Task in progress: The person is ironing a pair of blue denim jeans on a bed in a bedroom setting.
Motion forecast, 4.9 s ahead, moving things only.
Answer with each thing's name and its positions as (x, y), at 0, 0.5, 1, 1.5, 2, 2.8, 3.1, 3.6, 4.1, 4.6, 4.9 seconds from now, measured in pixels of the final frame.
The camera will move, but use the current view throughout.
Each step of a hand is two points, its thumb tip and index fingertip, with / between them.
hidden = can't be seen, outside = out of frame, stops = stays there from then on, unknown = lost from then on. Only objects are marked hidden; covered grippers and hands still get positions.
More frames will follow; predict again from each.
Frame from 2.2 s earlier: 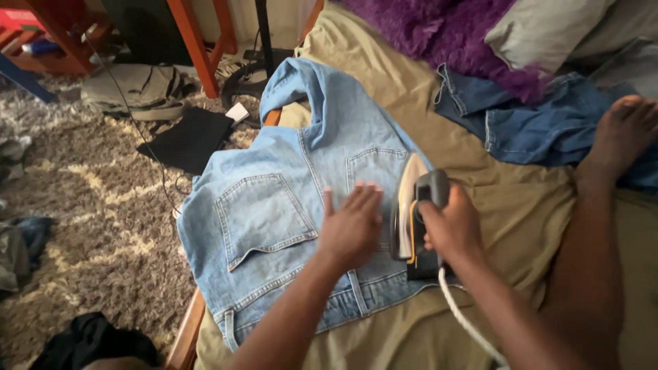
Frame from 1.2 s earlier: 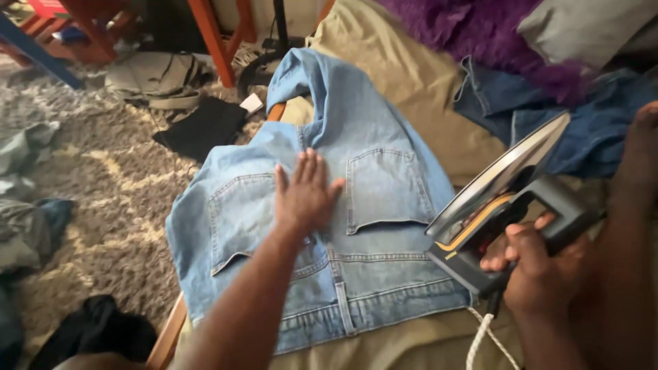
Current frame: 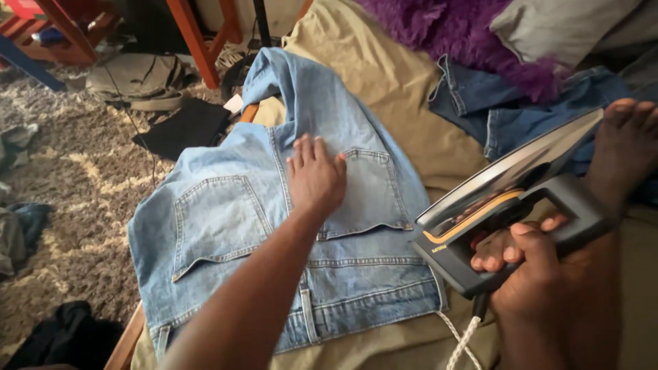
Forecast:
black clothes iron with orange trim: (508, 211) (503, 224) (513, 214) (485, 226) (501, 229) (382, 231) (378, 224) (358, 181) (338, 185) (324, 193) (336, 181)
left hand: (350, 164)/(328, 146) (378, 212)/(380, 181) (414, 318)/(405, 267) (360, 286)/(346, 233) (262, 204)/(229, 185) (277, 230)/(251, 198) (236, 193)/(206, 173) (283, 177)/(276, 152) (273, 169)/(271, 145) stops
right hand: (520, 230)/(540, 233) (513, 228)/(535, 227) (518, 217)/(525, 223) (497, 229)/(517, 236) (526, 238)/(529, 254) (399, 234)/(411, 226) (390, 232)/(404, 220) (359, 181)/(382, 179) (321, 154)/(343, 161) (313, 170)/(329, 168) (319, 157)/(341, 161)

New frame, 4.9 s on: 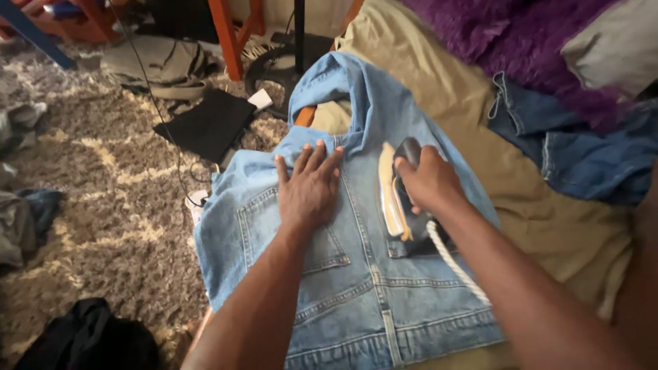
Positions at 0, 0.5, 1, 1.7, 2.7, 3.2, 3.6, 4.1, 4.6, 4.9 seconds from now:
black clothes iron with orange trim: (409, 195) (410, 198) (424, 200) (413, 196) (468, 200) (466, 212) (464, 227) (464, 256) (439, 275) (433, 274)
left hand: (335, 176)/(337, 151) (336, 175)/(337, 150) (337, 172)/(339, 149) (337, 172)/(339, 149) (338, 173)/(339, 149) (405, 226)/(393, 192) (404, 234)/(393, 199) (390, 239)/(377, 201) (368, 245)/(359, 215) (362, 245)/(360, 213)
right hand: (393, 168)/(414, 174) (400, 164)/(419, 174) (417, 164)/(438, 170) (403, 171)/(422, 167) (468, 169)/(478, 175) (468, 186)/(477, 182) (464, 205)/(468, 198) (461, 230)/(462, 218) (433, 251)/(435, 238) (419, 252)/(429, 234)

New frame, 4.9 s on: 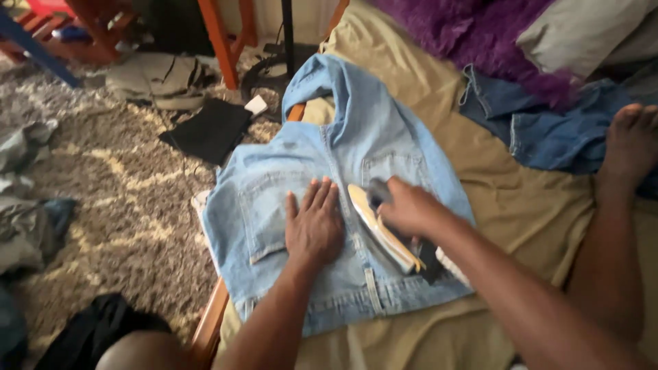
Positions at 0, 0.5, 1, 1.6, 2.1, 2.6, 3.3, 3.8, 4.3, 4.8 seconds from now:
black clothes iron with orange trim: (391, 229) (408, 272) (451, 263) (440, 267) (441, 256) (448, 255) (428, 275) (412, 252) (400, 232) (392, 242)
left hand: (333, 210)/(331, 185) (342, 209)/(332, 185) (387, 229)/(371, 200) (380, 230)/(380, 212) (378, 229)/(377, 212) (379, 231)/(377, 216) (372, 227)/(363, 201) (371, 226)/(360, 199) (348, 227)/(340, 198) (346, 225)/(337, 200)
right hand: (378, 211)/(388, 198) (400, 245)/(416, 235) (448, 229)/(464, 245) (440, 231)/(445, 245) (441, 222)/(454, 233) (451, 219)/(462, 234) (424, 249)/(433, 247) (403, 227)/(413, 225) (390, 208)/(398, 208) (378, 215)/(394, 217)

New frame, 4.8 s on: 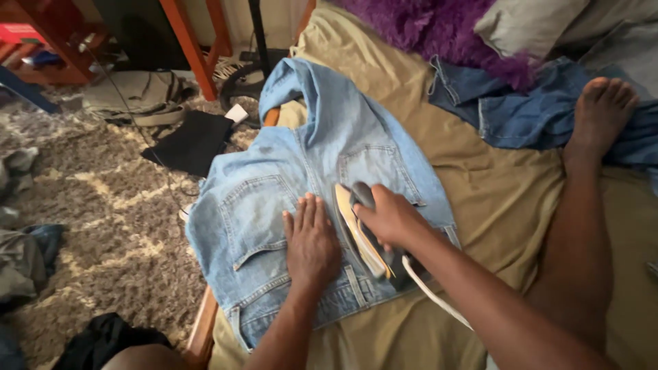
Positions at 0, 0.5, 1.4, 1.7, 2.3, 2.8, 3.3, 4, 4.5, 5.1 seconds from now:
black clothes iron with orange trim: (370, 233) (379, 254) (369, 231) (377, 248) (399, 264) (417, 249) (401, 210) (390, 249) (384, 235) (362, 228)
left hand: (327, 222)/(317, 199) (324, 227)/(314, 198) (326, 224)/(319, 200) (328, 226)/(330, 206) (348, 230)/(346, 210) (347, 231)/(348, 215) (347, 231)/(348, 215) (344, 228)/(335, 201) (326, 225)/(320, 199) (319, 225)/(311, 195)
right hand: (355, 209)/(370, 209) (373, 238)/(376, 230) (353, 201)/(373, 201) (367, 219)/(388, 215) (391, 238)/(410, 230) (409, 224)/(427, 226) (390, 182)/(408, 186) (378, 228)/(392, 227) (378, 214)/(389, 215) (348, 203)/(369, 205)

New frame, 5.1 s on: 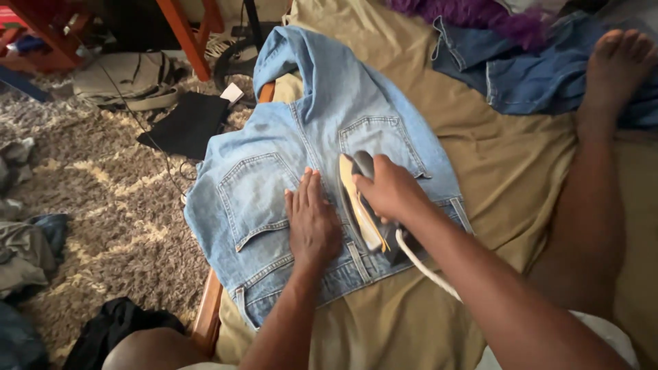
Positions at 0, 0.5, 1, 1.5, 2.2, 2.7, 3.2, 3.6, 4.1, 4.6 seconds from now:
black clothes iron with orange trim: (370, 206) (374, 215) (406, 194) (394, 183) (375, 181) (430, 166) (431, 153) (423, 144) (423, 136) (418, 142)
left hand: (325, 205)/(314, 174) (326, 206)/(320, 177) (337, 204)/(337, 181) (335, 161)/(318, 136) (325, 160)/(308, 139) (323, 164)/(314, 143) (386, 147)/(378, 123) stops
right hand: (354, 181)/(376, 181) (366, 191)/(382, 187) (397, 169)/(419, 160) (381, 169)/(402, 159) (357, 163)/(375, 161) (419, 141)/(438, 143) (420, 129)/(433, 133) (415, 119)/(424, 125) (414, 115)/(419, 119) (407, 111)/(415, 118)

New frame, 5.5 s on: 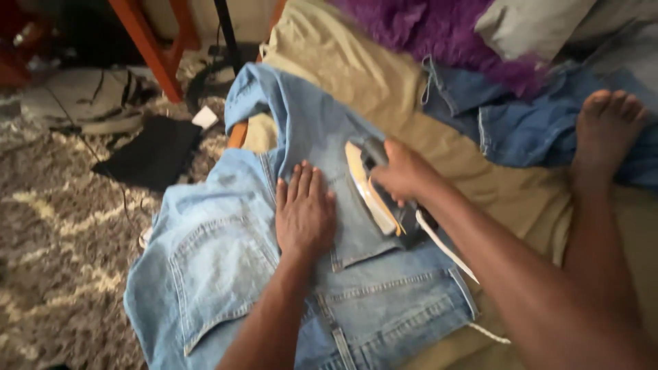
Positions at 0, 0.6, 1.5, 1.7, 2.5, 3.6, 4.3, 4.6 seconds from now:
black clothes iron with orange trim: (380, 191) (347, 207) (345, 218) (338, 210) (331, 211) (374, 199) (477, 127) (514, 134)
left hand: (329, 192)/(313, 165) (290, 201)/(290, 171) (279, 203)/(272, 170) (279, 203)/(273, 171) (277, 200)/(270, 168) (276, 194)/(268, 166) (275, 198)/(264, 167) (274, 195)/(262, 167)
right hand: (374, 173)/(381, 163) (330, 179)/(343, 176) (324, 190)/(342, 188) (322, 184)/(345, 180) (322, 191)/(328, 189) (362, 175)/(380, 170) (489, 147)/(503, 126) (532, 144)/(589, 103)

